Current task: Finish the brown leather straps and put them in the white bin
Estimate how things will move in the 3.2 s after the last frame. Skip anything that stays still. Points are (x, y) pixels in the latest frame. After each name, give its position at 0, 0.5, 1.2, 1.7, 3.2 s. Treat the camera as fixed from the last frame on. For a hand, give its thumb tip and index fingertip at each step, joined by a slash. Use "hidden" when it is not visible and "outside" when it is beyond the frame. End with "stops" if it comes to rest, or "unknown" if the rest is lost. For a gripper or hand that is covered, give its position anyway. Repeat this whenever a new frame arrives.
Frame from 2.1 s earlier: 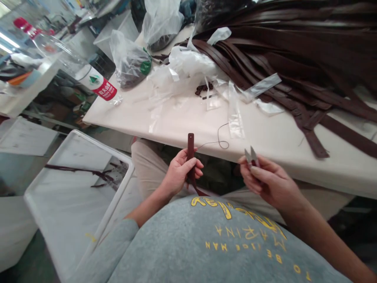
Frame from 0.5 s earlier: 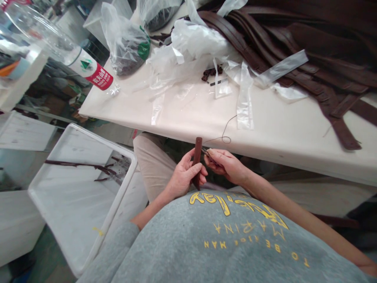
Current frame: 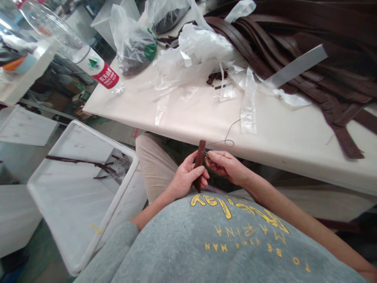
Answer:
brown leather strap: (199, 162) (197, 160) (198, 160) (199, 162) (185, 160)
metal thread snips: (209, 158) (206, 155) (207, 158) (207, 157) (223, 169)
left hand: (205, 167)/(202, 152) (203, 165)/(200, 149) (204, 166)/(200, 148) (205, 167)/(201, 149) (189, 164)/(195, 167)
right hand: (208, 153)/(211, 167) (205, 153)/(214, 165) (206, 155)/(214, 168) (206, 154)/(212, 167) (223, 153)/(219, 178)

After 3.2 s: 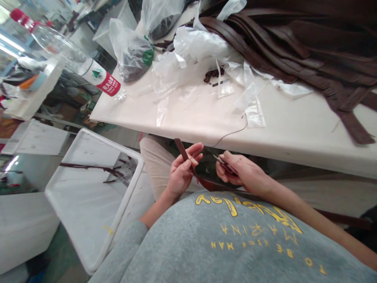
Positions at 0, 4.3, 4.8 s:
brown leather strap: (186, 158) (204, 150) (194, 156)
metal thread snips: (224, 164) hidden (238, 144)
left hand: (190, 161)/(196, 164) (210, 151)/(211, 155) (191, 143)/(196, 148)

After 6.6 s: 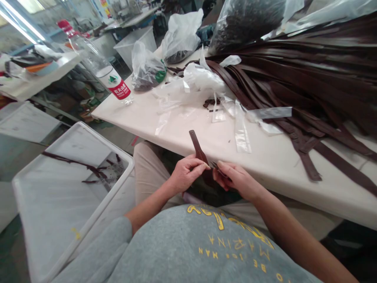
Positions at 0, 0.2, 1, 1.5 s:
brown leather strap: (201, 156) (204, 158) (204, 162) (203, 165)
left hand: (206, 166)/(211, 171) (209, 170)/(213, 176) (209, 175)/(212, 181) (209, 177)/(209, 183)
right hand: (216, 162)/(215, 181) (212, 161)/(216, 179) (210, 166)/(216, 181) (217, 164)/(223, 180)

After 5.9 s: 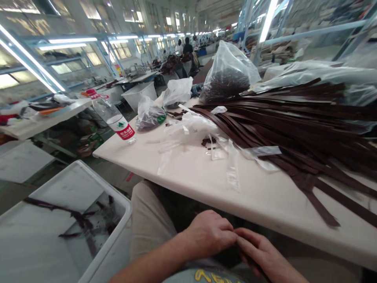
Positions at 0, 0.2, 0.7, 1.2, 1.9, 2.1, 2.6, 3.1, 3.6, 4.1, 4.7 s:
brown leather strap: (243, 253) (230, 230) (243, 234) (241, 232) (261, 230) (263, 235) (278, 227) (252, 217) (255, 225) (253, 225) (244, 225)
small brown leather loop: hidden hidden hidden hidden hidden (204, 143) (209, 147) (237, 203) (241, 209) (246, 219) (245, 226)
left hand: (235, 245)/(232, 238) (220, 229)/(218, 220) (239, 231)/(232, 227) (242, 236)/(237, 225) (207, 162)/(208, 162) (201, 145)/(205, 145) (209, 147)/(209, 147) (240, 205)/(236, 199) (240, 209)/(239, 204) (246, 224)/(240, 214) (246, 228)/(240, 219)
right hand: (237, 237)/(230, 241) (238, 237)/(232, 238) (240, 237)/(237, 231) (244, 235)/(240, 236) (257, 231)/(256, 236) (261, 234)/(259, 239) (273, 223)/(271, 225) (251, 216)/(250, 222) (253, 221)/(252, 227) (251, 228)/(247, 227) (247, 234)/(250, 245)

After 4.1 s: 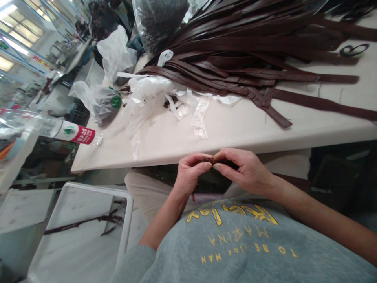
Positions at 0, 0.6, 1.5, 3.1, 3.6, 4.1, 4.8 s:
brown leather strap: (218, 161) (213, 165) (202, 164) (232, 189) (222, 176) (214, 165) (196, 174)
clear plastic sleeve: (136, 146) (136, 146) (136, 146) (136, 146) (136, 144) (134, 142) (151, 145)
small brown leather loop: (211, 160) (214, 165) (216, 167) hidden hidden hidden hidden
left hand: (211, 164)/(208, 158) (212, 167)/(209, 161) (217, 172)/(215, 167) (228, 191)/(225, 189) (140, 153)/(138, 153) (142, 151)/(143, 156) (159, 153)/(161, 156)
right hand: (217, 164)/(215, 165) (217, 170)/(224, 176) (215, 171)/(221, 177) unknown

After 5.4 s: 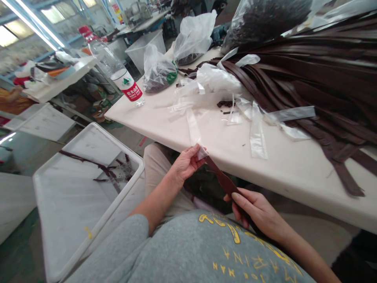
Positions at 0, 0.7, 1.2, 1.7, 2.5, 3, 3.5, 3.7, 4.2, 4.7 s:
brown leather strap: (223, 179) (211, 171) (212, 169) (217, 174) (216, 166) (214, 172) (219, 164) (218, 166) (216, 166) (217, 170)
clear plastic sleeve: (194, 132) (189, 138) (193, 141) (197, 146) (212, 161) (213, 169) (217, 163) (216, 167) stops
left hand: (198, 145)/(200, 148) (200, 147)/(200, 149) (204, 152)/(203, 151) (212, 165)/(210, 168) (199, 157)/(211, 161) (214, 165)/(213, 165) (222, 171)/(220, 173) (216, 163)/(218, 162) (207, 154)/(210, 153) (208, 153)/(210, 153)
right hand: (230, 192)/(225, 201) (219, 185)/(215, 193) (223, 188)/(223, 199) (226, 188)/(225, 198) (226, 185)/(227, 196) (221, 185)/(222, 196) (226, 180)/(225, 190) (225, 180)/(225, 191) (225, 184)/(225, 194) (226, 186)/(227, 198)

